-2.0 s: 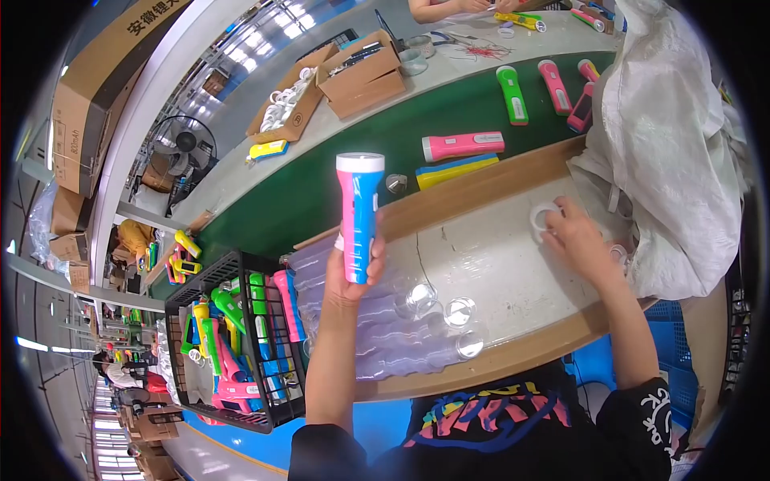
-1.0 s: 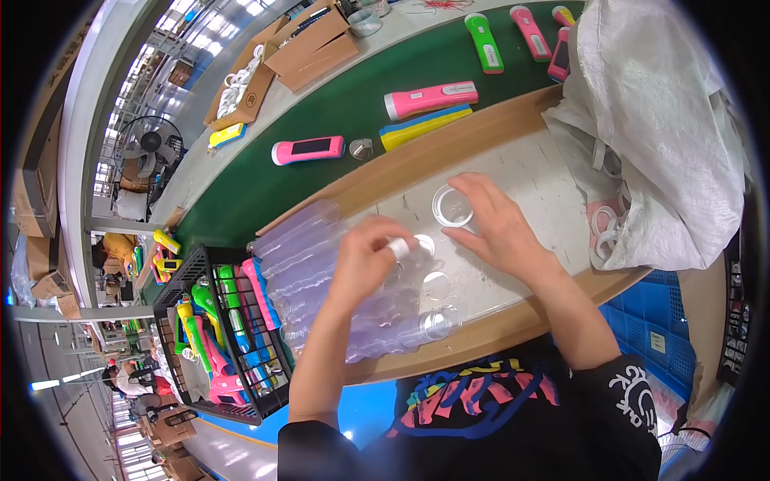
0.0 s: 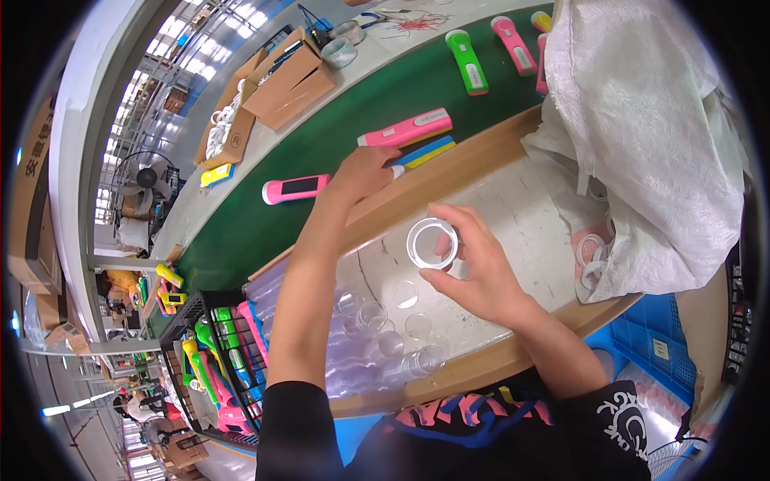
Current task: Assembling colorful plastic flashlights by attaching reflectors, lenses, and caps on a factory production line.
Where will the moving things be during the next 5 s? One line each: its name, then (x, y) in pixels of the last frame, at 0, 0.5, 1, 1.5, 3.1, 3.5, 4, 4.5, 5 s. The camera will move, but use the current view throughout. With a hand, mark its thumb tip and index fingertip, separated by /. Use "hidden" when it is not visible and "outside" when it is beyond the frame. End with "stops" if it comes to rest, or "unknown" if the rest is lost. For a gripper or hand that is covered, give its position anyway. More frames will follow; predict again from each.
yellow and blue flashlight: (425, 154) (391, 162) (325, 135) (443, 253) (396, 334) (414, 311) (419, 315) (429, 330) (447, 376)
white ring cap: (432, 244) (429, 243) (429, 243) hidden (455, 298) (464, 276) (456, 265) (437, 279) (458, 317)
left hand: (386, 170)/(398, 156) (378, 173)/(370, 155) (286, 128)/(327, 123) (401, 305)/(421, 230) (360, 361)/(383, 341) (377, 343)/(406, 322) (412, 345)/(402, 308) (424, 357)/(420, 328) (458, 410)/(472, 386)
right hand: (432, 275)/(432, 213) (429, 273)/(426, 215) (424, 266)/(435, 204) (418, 295)/(412, 240) (435, 264)/(408, 280) (443, 242)/(422, 259) (453, 237)/(425, 249) (447, 273)/(428, 262) (468, 330)/(452, 309)

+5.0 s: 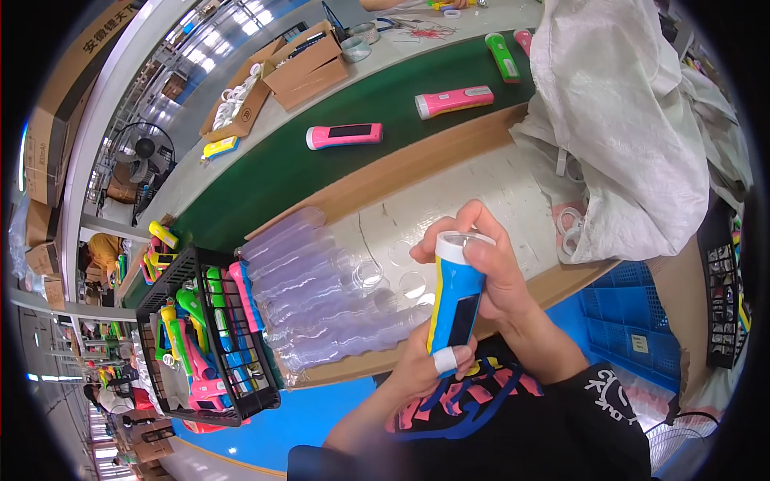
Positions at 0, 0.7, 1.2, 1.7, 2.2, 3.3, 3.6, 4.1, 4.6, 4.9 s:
yellow and blue flashlight: (455, 303) (438, 282) (452, 289) (449, 295) (410, 274) (417, 111) stops
white ring cap: (464, 245) (452, 231) (461, 237) (467, 256) (424, 218) (408, 136) stops
white ring cap: hidden hidden hidden hidden hidden (433, 212) (403, 215) (434, 199) (437, 222) (410, 231)
clear round lens: hidden hidden hidden hidden hidden (365, 268) (373, 219) (434, 199) (434, 222) (409, 231)
left hand: (463, 349)/(473, 331) (442, 312)/(431, 289) (469, 325)/(447, 289) (463, 338)/(441, 301) (391, 282)/(417, 275) (365, 223)/(366, 215) (363, 214)/(364, 206) (340, 180)/(332, 177) (221, 307)/(223, 302) (186, 316)/(185, 310)
right hand: (479, 238)/(461, 232) (464, 216)/(458, 222) (457, 220)/(446, 214) (464, 251)/(466, 247) (498, 191)/(498, 185) (437, 238)/(434, 190) (425, 189)/(394, 202) (455, 180)/(423, 189) (453, 195)/(417, 192) (424, 207)/(395, 210)

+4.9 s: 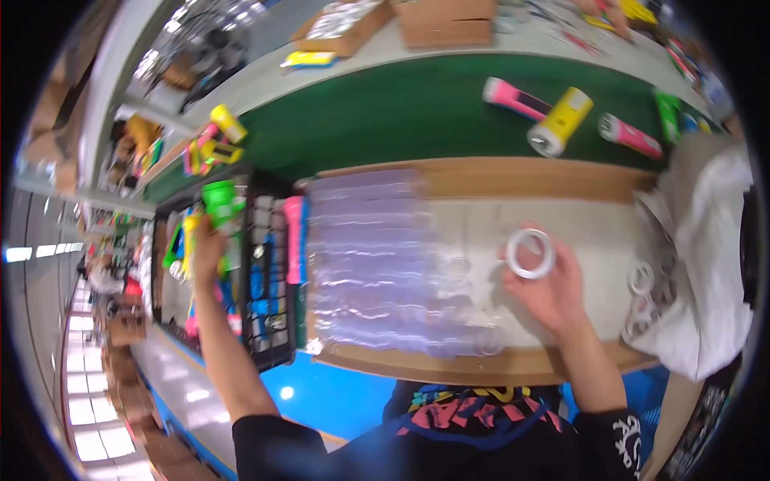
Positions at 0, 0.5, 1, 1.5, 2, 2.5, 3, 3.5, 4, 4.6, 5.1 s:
green and pink flashlight: (220, 220) (488, 271) (481, 293) (353, 299) (462, 337) (484, 288) (490, 285) (512, 291) (513, 295) (527, 306) (518, 301)
white ring cap: (531, 254) (543, 252) (543, 238) (554, 262) (549, 269) (536, 270) (543, 269) (556, 267) (554, 282) (570, 303) (555, 291)
clear round lens: (531, 254) (543, 252) (544, 238) (552, 262) hidden hidden hidden hidden hidden hidden hidden
left hand: (219, 230)/(220, 222) (484, 285)/(486, 247) (468, 318)/(481, 275) (323, 366)/(394, 276) (419, 366)/(459, 316) (461, 331)/(471, 262) (452, 322)/(488, 267) (455, 318)/(502, 281) (467, 322)/(503, 282) (482, 319)/(527, 298) (474, 327)/(514, 291)
right hand: (555, 237)/(525, 223) (563, 235)/(534, 229) (572, 224)/(534, 210) (583, 238)/(540, 228) (575, 246)/(533, 239) (564, 242)/(525, 237) (564, 245)/(526, 238) (568, 265)/(526, 242) (567, 262)/(538, 241) (570, 277)/(545, 275) (556, 268)/(529, 257)

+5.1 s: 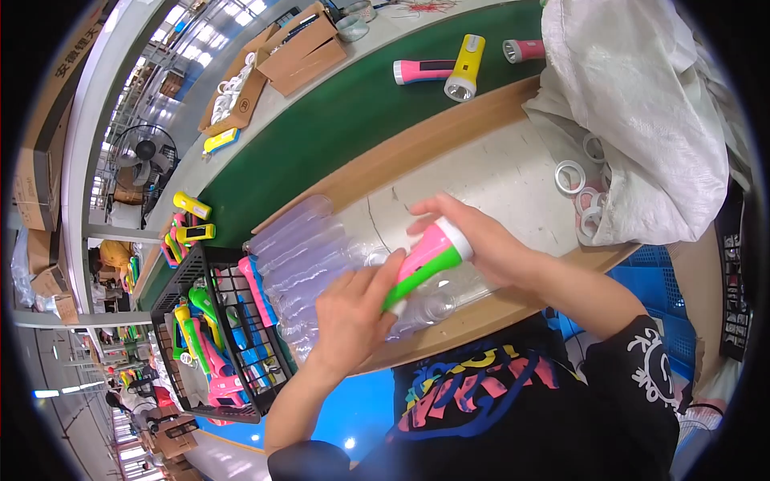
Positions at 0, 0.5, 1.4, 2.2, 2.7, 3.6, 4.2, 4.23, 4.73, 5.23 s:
green and pink flashlight: (421, 265) (446, 305) (439, 253) (462, 269) (470, 284) (456, 281) (483, 329) (483, 330) (450, 271) (353, 123)
white ring cap: (455, 238) (453, 227) (450, 206) (482, 224) (477, 232) (473, 222) (495, 262) (497, 264) (469, 211) (399, 162)
white ring cap: (570, 177) (570, 177) (570, 177) (570, 177) (570, 177) (570, 177) (570, 177) (570, 177) (570, 177) (527, 186)
left hand: (398, 304)/(409, 257) (422, 323)/(438, 264) (453, 284)/(427, 253) (478, 310)/(453, 275) (492, 330)/(477, 293) (438, 303)/(467, 278) (476, 370)/(511, 337) (482, 371)/(509, 336) (441, 285)/(442, 262) (386, 241)/(379, 218)
right hand: (439, 218)/(416, 223) (471, 256)/(436, 247) (456, 198)/(445, 185) (474, 236)/(480, 225) (480, 224)/(471, 211) (502, 208)/(468, 206) (526, 259)/(499, 255) (526, 262)/(501, 255) (503, 210)/(504, 186) (520, 216)/(536, 207)

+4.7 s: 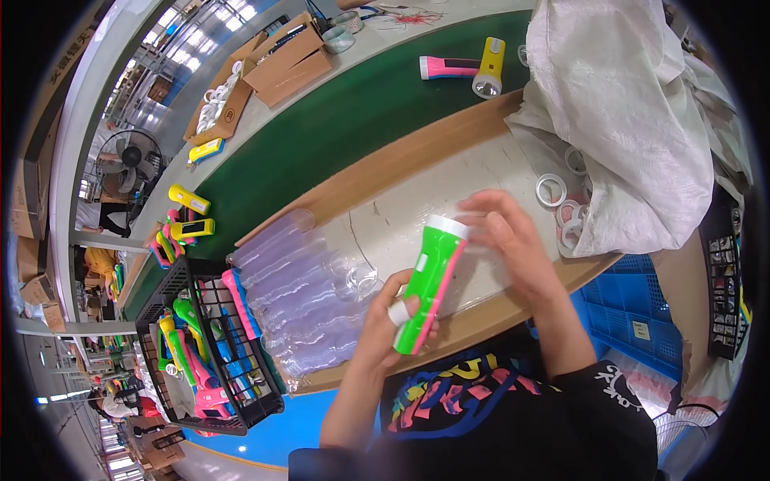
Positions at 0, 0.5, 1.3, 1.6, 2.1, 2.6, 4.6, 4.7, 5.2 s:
green and pink flashlight: (430, 284) (328, 150) stops
yellow and blue flashlight: (206, 150) (206, 150) (206, 150) (206, 150) (204, 147) (203, 153) (474, 281) (470, 308) (462, 245)
white ring cap: (448, 226) (396, 179) (320, 117) stops
white ring cap: (551, 190) (505, 199) (386, 221) (404, 219) (424, 227) (408, 209) (519, 242) (513, 244) (489, 190)
left hand: (421, 299)/(422, 276) (367, 255)/(359, 233) (301, 177)/(303, 171) (222, 184)/(205, 179) (226, 149)/(210, 146) (184, 179)/(192, 173) (363, 325)/(367, 255) (355, 333)/(367, 257) (352, 309)/(394, 238)
right hand: (481, 224)/(482, 201) (499, 229)/(514, 220) (395, 246)/(378, 193) (412, 241)/(402, 201) (424, 250)/(418, 214) (414, 232)/(408, 193) (470, 287)/(446, 170) (468, 304)/(439, 174) (499, 176)/(445, 166)

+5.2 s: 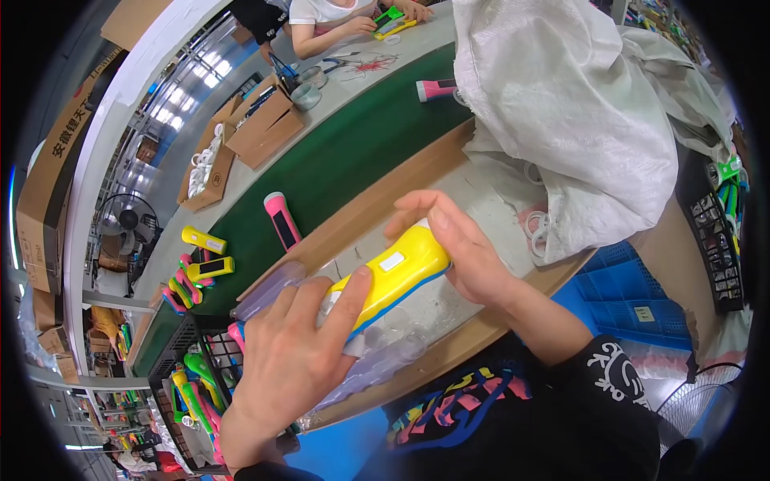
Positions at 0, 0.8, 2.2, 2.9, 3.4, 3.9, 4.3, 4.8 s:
yellow and blue flashlight: (383, 279) (408, 273) (461, 319) (452, 297) (464, 342) (442, 295) (455, 314) (341, 145)
white ring cap: (427, 226) hidden (473, 249) (457, 240) (476, 269) (458, 239) (463, 269) (318, 129)
left hand: (336, 343)/(357, 279) (372, 315)/(386, 274) (454, 359)/(483, 329) (466, 331)/(454, 312) (461, 389)/(491, 363) (420, 312)/(447, 305) (454, 332)/(445, 304) (374, 296)/(376, 281)
right hand: (437, 211)/(396, 211) (438, 214)/(410, 219) (494, 243)/(468, 237) (461, 236)/(446, 223) (501, 259)/(477, 262) (474, 223)/(458, 231) (468, 260)/(475, 256) (525, 227)/(531, 212)

